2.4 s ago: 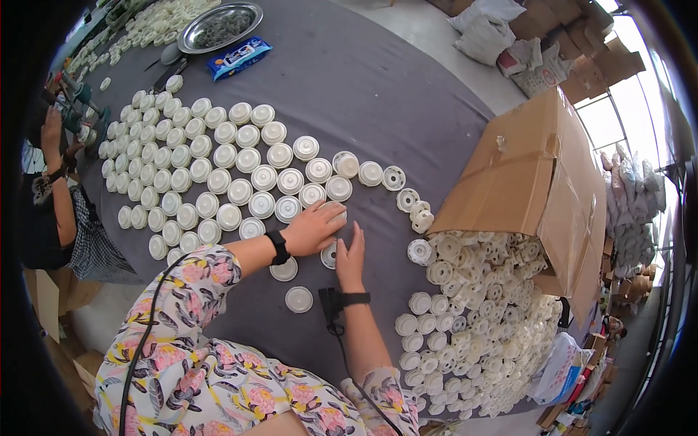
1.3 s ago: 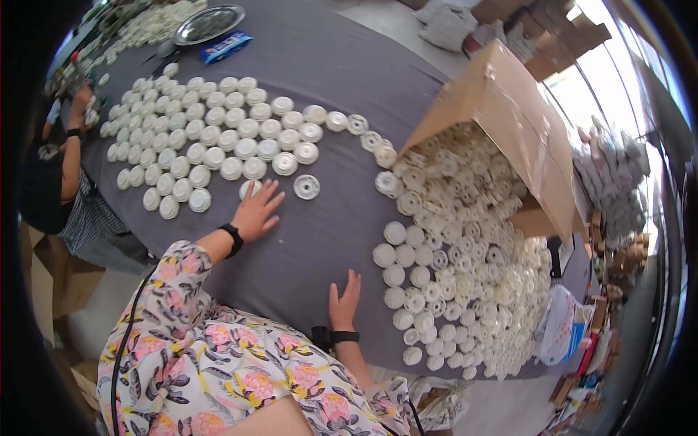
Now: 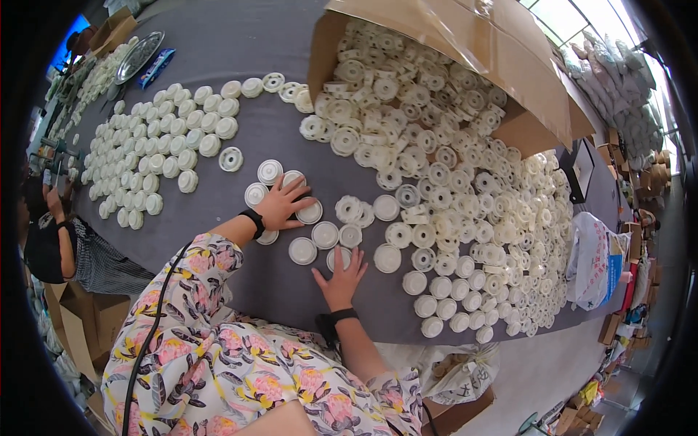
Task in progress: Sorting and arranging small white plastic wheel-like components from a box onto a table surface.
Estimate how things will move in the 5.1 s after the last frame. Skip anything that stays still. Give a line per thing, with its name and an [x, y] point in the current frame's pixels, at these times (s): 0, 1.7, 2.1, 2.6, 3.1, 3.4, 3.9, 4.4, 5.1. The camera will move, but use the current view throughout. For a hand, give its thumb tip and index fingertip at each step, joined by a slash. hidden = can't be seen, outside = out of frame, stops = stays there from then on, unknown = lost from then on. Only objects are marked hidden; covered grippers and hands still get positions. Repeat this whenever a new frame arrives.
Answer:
white plastic wheel with open hub: [230, 159] [230, 159] [230, 159] [230, 159] [230, 159] [230, 159] [230, 159] [227, 111] [432, 245]
bunch of white capped wheels: hidden [416, 291] [403, 279] [362, 282] [259, 224] [234, 205] [213, 183] hidden hidden
left hand: [299, 225]/[313, 200] [378, 277]/[388, 254] [388, 298]/[406, 270] [349, 305]/[369, 278] [259, 253]/[235, 221] [239, 236]/[217, 214] [214, 194]/[198, 173] [226, 117]/[224, 117] [429, 256]/[441, 240]
right hand: [314, 270]/[337, 246] [400, 315]/[424, 299] [398, 303]/[422, 277] [358, 306]/[378, 275] [270, 247]/[281, 207] [238, 219]/[246, 181] [239, 201]/[246, 167] [407, 293]/[434, 285] [441, 330]/[467, 331]

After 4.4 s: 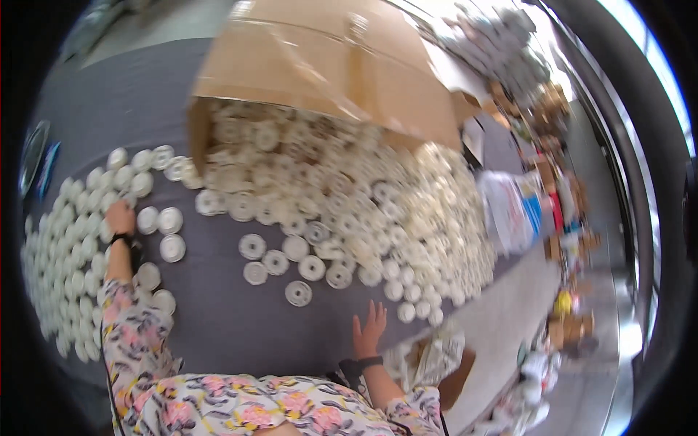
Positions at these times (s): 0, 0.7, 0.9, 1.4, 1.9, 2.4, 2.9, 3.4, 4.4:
white plastic wheel with open hub: [126, 202] [353, 273] hidden hidden hidden hidden hidden hidden hidden
bunch of white capped wheels: hidden [405, 297] [403, 299] [405, 302] [384, 311] [373, 312] [332, 316] [304, 323] [312, 321]
left hand: [127, 208]/[125, 208] [357, 283]/[363, 266] [392, 308]/[402, 281] [409, 316]/[421, 295] [384, 317]/[396, 296] [370, 329]/[393, 298] [329, 336]/[347, 299] [315, 367]/[307, 329] [316, 333]/[305, 299]
right hand: [353, 318]/[372, 303] [396, 332]/[418, 324] [413, 319]/[433, 310] [411, 311]/[427, 299] [387, 321]/[401, 301] [371, 344]/[389, 311] [334, 349]/[348, 311] [314, 331]/[318, 294] [337, 345]/[332, 311]

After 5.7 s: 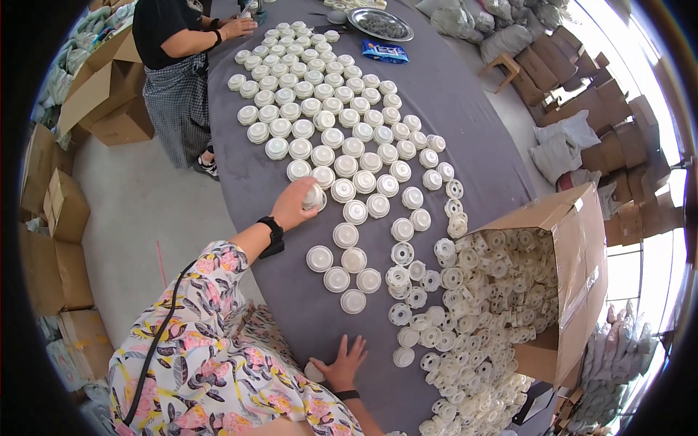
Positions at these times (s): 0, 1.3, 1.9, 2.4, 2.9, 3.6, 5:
white plastic wheel with open hub: hidden [298, 178] [298, 178] [294, 128] [365, 306] [362, 364] [362, 364]
white capped plastic wheel: hidden hidden hidden [406, 352] [396, 348] [392, 387] [386, 395]
bunch of white capped wheels: [345, 267] [328, 204] [335, 167] [308, 153] hidden hidden hidden
left hand: [316, 207]/[314, 180] [300, 223]/[279, 179] [300, 164]/[292, 134] [293, 138]/[291, 133] [350, 312]/[359, 308] [387, 347]/[406, 346] [392, 337]/[406, 320]
right hand: [311, 359]/[345, 335] [325, 229]/[361, 204] [331, 190]/[366, 166] [361, 339]/[386, 329] [384, 341]/[404, 339] [379, 377]/[400, 377] [371, 388]/[394, 391]

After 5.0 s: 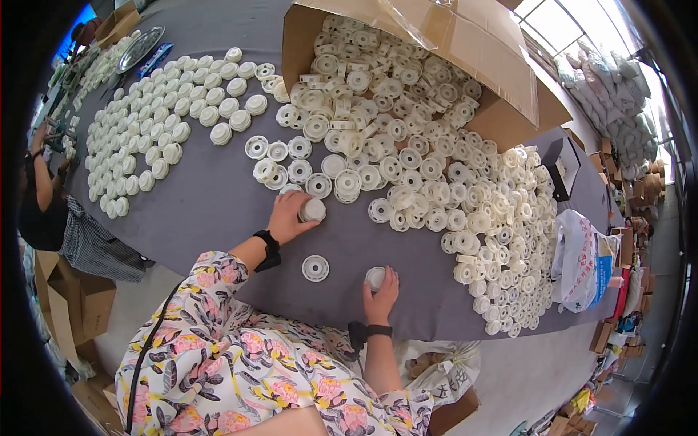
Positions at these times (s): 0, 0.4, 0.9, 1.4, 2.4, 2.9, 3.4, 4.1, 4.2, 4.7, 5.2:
white plastic wheel with open hub: [315, 268] [315, 268] [315, 268] [315, 268] [355, 264] stops
white capped plastic wheel: [313, 210] [318, 216] [323, 224] [210, 186] [190, 185] stops
bunch of white capped wheels: hidden hidden hidden hidden [484, 300] [484, 300] [481, 302] [455, 310] [455, 309] [443, 302] [408, 295]
left hand: [316, 222]/[311, 198] [318, 228]/[324, 204] [326, 238]/[333, 214] [216, 192]/[211, 173] [220, 206]/[225, 191] [397, 282]/[413, 268] [462, 311]/[491, 294] [424, 310]/[446, 290] [424, 310]/[447, 289] [415, 315]/[450, 294] [363, 280]/[379, 261]
right hand: [365, 282]/[388, 267] [365, 281]/[387, 266] [365, 280]/[388, 265] [363, 278]/[388, 265] [341, 270]/[358, 255] [472, 311]/[491, 318] [468, 314]/[487, 312] [442, 324]/[466, 312] [437, 328]/[464, 311] [420, 324]/[450, 297] [392, 320]/[415, 288]

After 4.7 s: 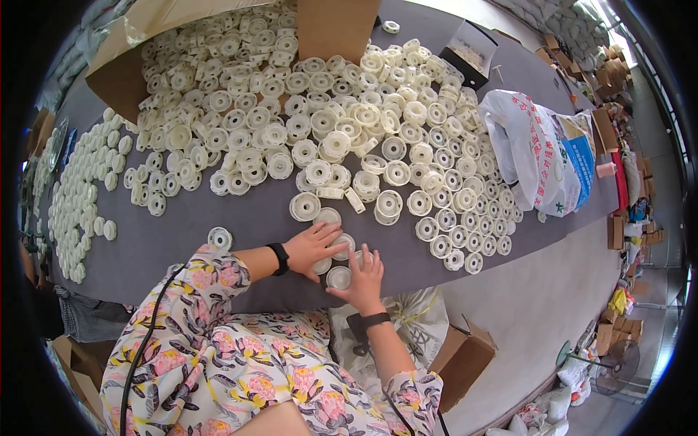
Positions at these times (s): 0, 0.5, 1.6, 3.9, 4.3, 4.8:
bunch of white capped wheels: [338, 256] [289, 259] [185, 258] [104, 224] stops
white capped plastic wheel: hidden hidden hidden [190, 194] [178, 204] [105, 218]
left hand: [316, 280]/[347, 244] [245, 257]/[249, 233] [189, 280]/[183, 241] [200, 208]/[204, 185] [194, 221]/[198, 194] [129, 220]/[120, 201]
right hand: [330, 289]/[351, 248] [292, 292]/[298, 249] [200, 285]/[194, 247] [270, 238]/[278, 216] [274, 236]/[282, 216] [280, 235]/[288, 214]

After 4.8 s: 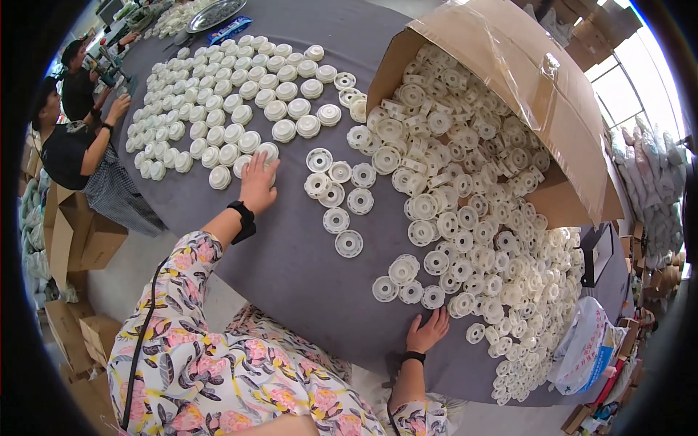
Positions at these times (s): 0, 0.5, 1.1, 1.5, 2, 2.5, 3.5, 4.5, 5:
white capped plastic wheel: [251, 169] [263, 177] stops
white plastic wheel with open hub: [317, 185] [333, 209] [294, 254] [280, 267] [280, 273] [280, 279] stops
white plastic wheel with open hub: [318, 160] [333, 192] [263, 204] [263, 204] [297, 258] stops
white plastic wheel with open hub: [360, 201] [360, 201] [360, 201] [360, 201] [360, 201] [379, 266] hidden [364, 263] [364, 263]
white plastic wheel with open hub: [385, 289] [385, 289] [385, 289] [385, 289] [385, 289] [385, 289] [385, 289] [374, 332] [373, 330]
left hand: [272, 188]/[276, 160] [338, 234]/[346, 206] [296, 265]/[300, 237] [268, 270]/[271, 258] [300, 273]/[303, 255] [361, 276]/[381, 256] [396, 266]/[415, 249] [370, 329]/[381, 317] [395, 311]/[418, 290]

